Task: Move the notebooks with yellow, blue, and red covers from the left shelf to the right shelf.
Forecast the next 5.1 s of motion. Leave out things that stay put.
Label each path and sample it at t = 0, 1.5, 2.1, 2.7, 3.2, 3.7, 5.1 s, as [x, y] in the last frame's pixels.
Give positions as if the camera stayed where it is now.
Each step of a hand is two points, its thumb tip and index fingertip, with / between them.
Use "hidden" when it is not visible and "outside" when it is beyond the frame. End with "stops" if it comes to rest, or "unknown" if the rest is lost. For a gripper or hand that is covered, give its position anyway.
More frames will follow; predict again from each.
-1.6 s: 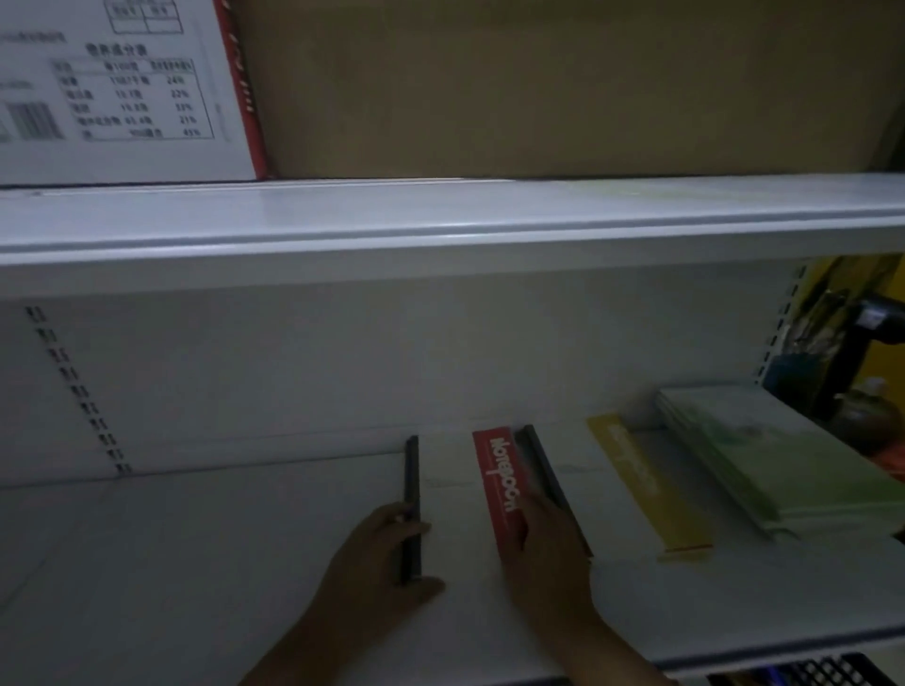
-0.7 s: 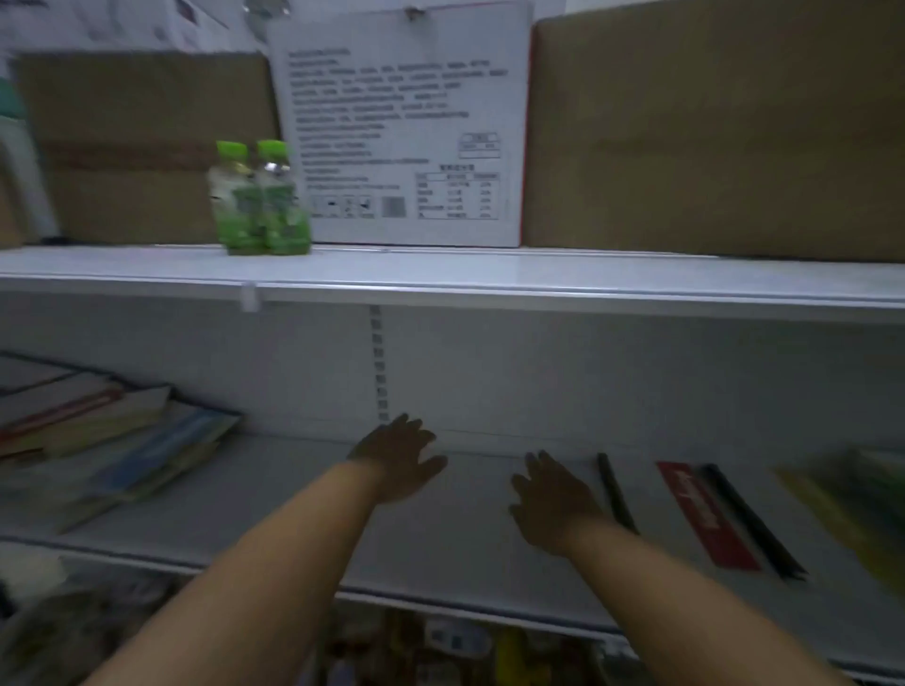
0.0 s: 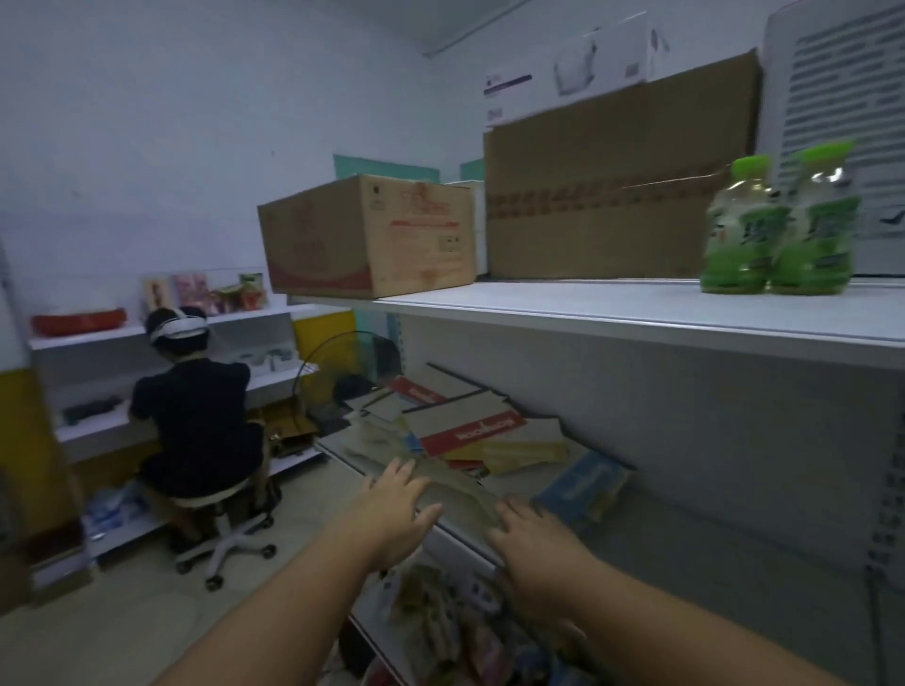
red-striped notebook: [464, 424] [430, 421] [359, 417] [364, 443] [349, 478] [333, 468] outside
red-striped notebook: [431, 385] [431, 385] [466, 404] [457, 391] [387, 443] [378, 431] hidden
blue-striped notebook: hidden hidden hidden [424, 391] [434, 394] [344, 399] outside
left hand: [445, 497]/[435, 469] [394, 407]/[404, 399] [333, 401]/[339, 401] [336, 407]/[347, 414] [331, 416]/[343, 409] [324, 398]/[339, 412] outside
right hand: [493, 563]/[486, 525] [420, 447]/[407, 425] [436, 407]/[446, 406] [471, 363]/[459, 364] [439, 409]/[441, 407] [384, 376]/[389, 374] unknown

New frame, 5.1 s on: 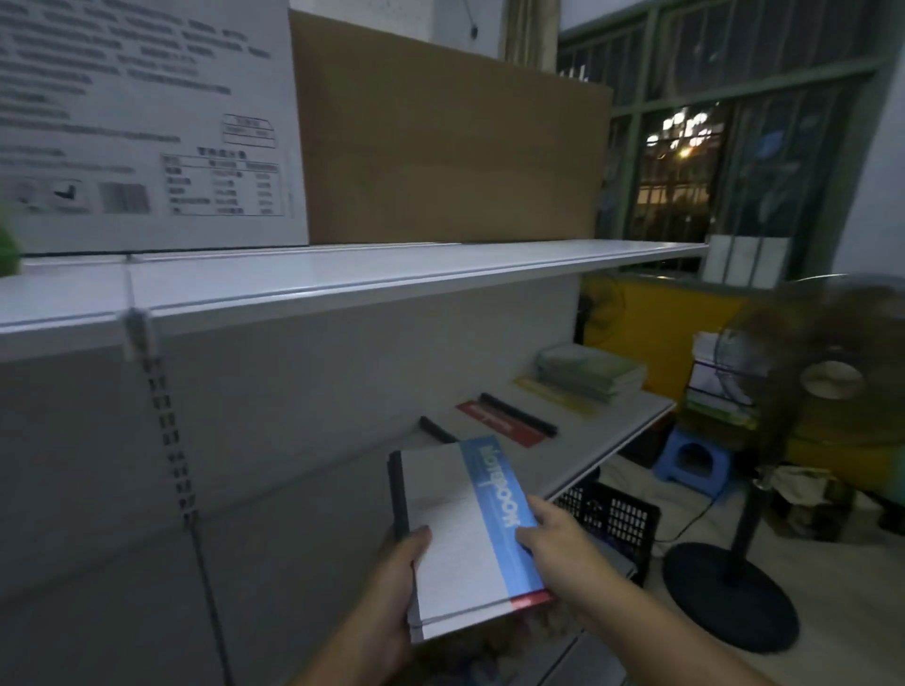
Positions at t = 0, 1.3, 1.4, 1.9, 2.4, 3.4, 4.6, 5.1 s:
blue-striped notebook: [467, 526] [542, 402] stops
left hand: [430, 534]/[446, 536] [553, 413]/[516, 399] [550, 411]/[516, 398] [549, 389]/[531, 378] [196, 613]/[126, 582] unknown
right hand: [521, 537]/[498, 515] [564, 400]/[564, 400] [565, 402]/[568, 404] [560, 396]/[557, 399] [332, 562]/[278, 521] outside unknown

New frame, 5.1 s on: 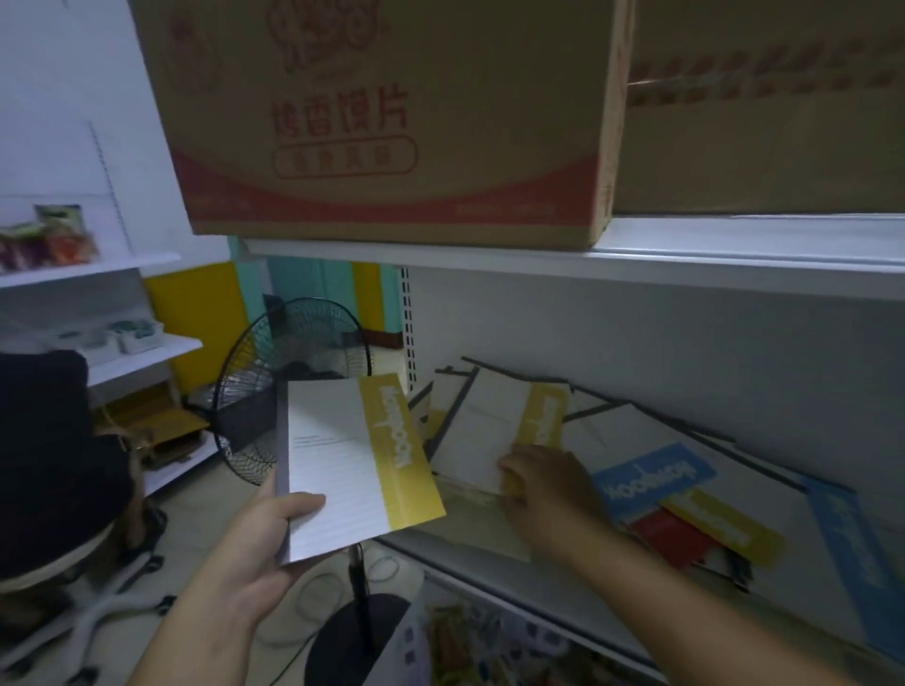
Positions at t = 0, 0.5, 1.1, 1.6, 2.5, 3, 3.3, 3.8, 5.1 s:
yellow-striped notebook: [356, 460] [344, 556] [453, 581] [504, 562] hidden hidden hidden hidden hidden
yellow-striped notebook: [502, 431] [419, 482] [424, 486] [454, 465] hidden hidden hidden hidden hidden
blue-striped notebook: [636, 460] [636, 460] [588, 466] [646, 423] hidden hidden hidden outside outside
left hand: [330, 499]/[324, 446] [383, 492]/[385, 459] [371, 486]/[385, 470] [405, 457]/[415, 435] outside outside unknown
right hand: [500, 476]/[494, 445] [475, 546]/[442, 522] [554, 526]/[543, 472] [697, 427]/[672, 392] unknown

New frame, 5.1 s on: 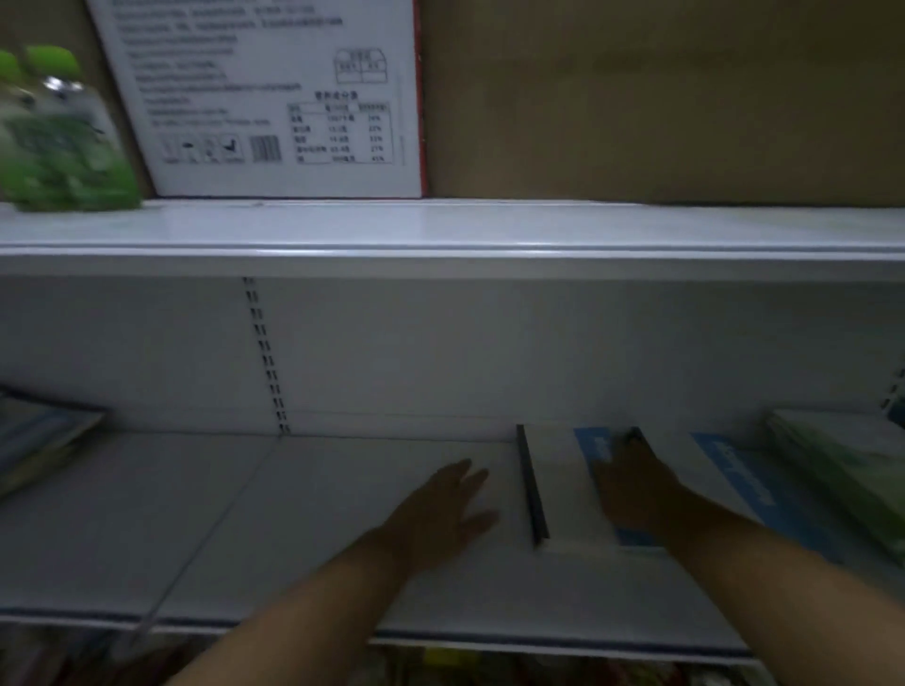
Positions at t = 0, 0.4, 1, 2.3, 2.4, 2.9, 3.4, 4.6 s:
left hand: [498, 507]/[485, 457] [67, 471]/[73, 418] outside outside outside outside outside outside
right hand: [569, 465]/[602, 454] [184, 536]/[165, 475] outside outside outside outside outside outside

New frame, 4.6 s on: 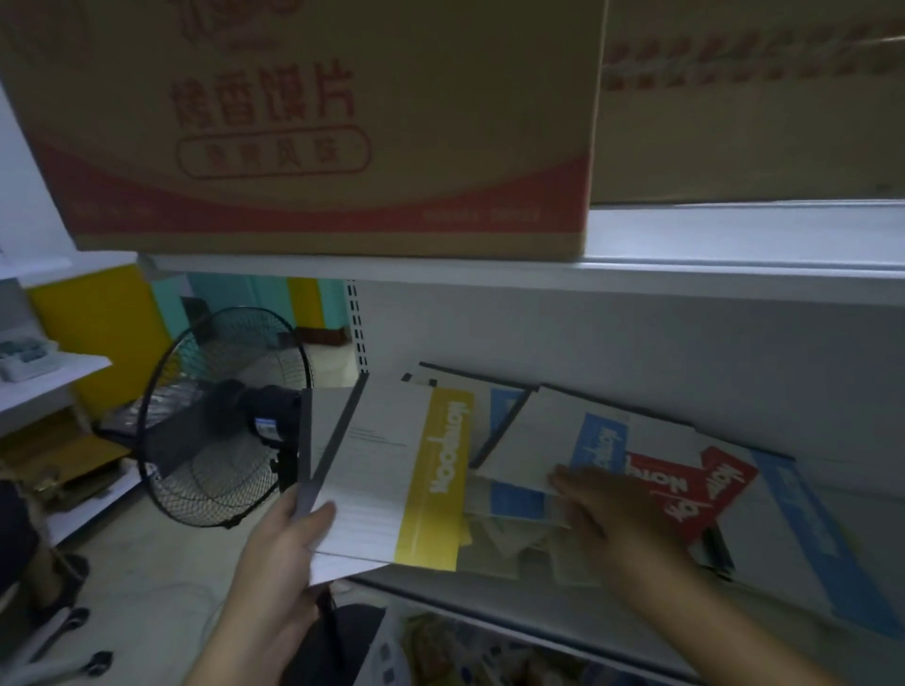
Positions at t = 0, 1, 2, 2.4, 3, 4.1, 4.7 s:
yellow-striped notebook: [396, 474] outside hidden hidden hidden hidden hidden
blue-striped notebook: [552, 453] outside hidden hidden outside outside hidden
left hand: [339, 506]/[346, 476] outside outside outside outside outside outside
right hand: [560, 489]/[542, 457] outside unknown

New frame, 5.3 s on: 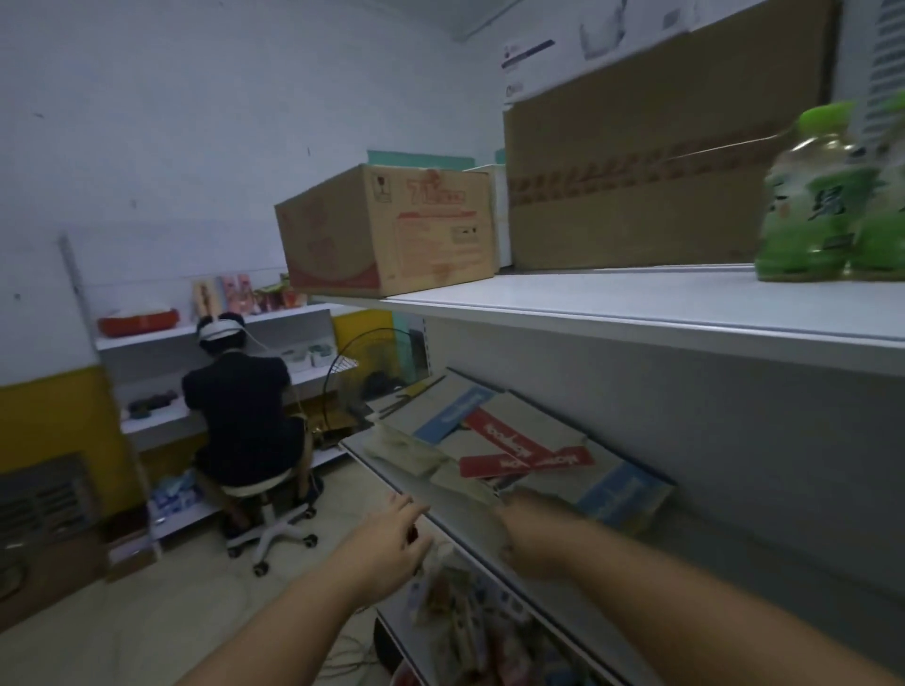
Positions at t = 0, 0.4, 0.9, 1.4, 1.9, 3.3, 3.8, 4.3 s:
blue-striped notebook: [438, 410] [438, 410] [423, 402] [406, 421] [392, 421] [337, 458] [324, 462] hidden
red-striped notebook: [516, 431] [516, 431] [516, 431] [513, 421] [484, 395] [363, 423] [369, 435] hidden
yellow-striped notebook: hidden hidden hidden hidden hidden hidden [374, 428] [453, 481]
left hand: [436, 526]/[432, 494] [387, 453]/[390, 432] [365, 425]/[386, 447] [379, 429]/[391, 424] [370, 417]/[377, 419] [322, 419]/[339, 415] [342, 427]/[346, 423] [425, 464]/[435, 452]
right hand: [501, 540]/[499, 512] [437, 459]/[438, 459] [413, 420]/[416, 409] [463, 420]/[469, 397] [452, 389]/[464, 397] [459, 403]/[456, 409] [418, 372]/[417, 395] [506, 463]/[515, 440]

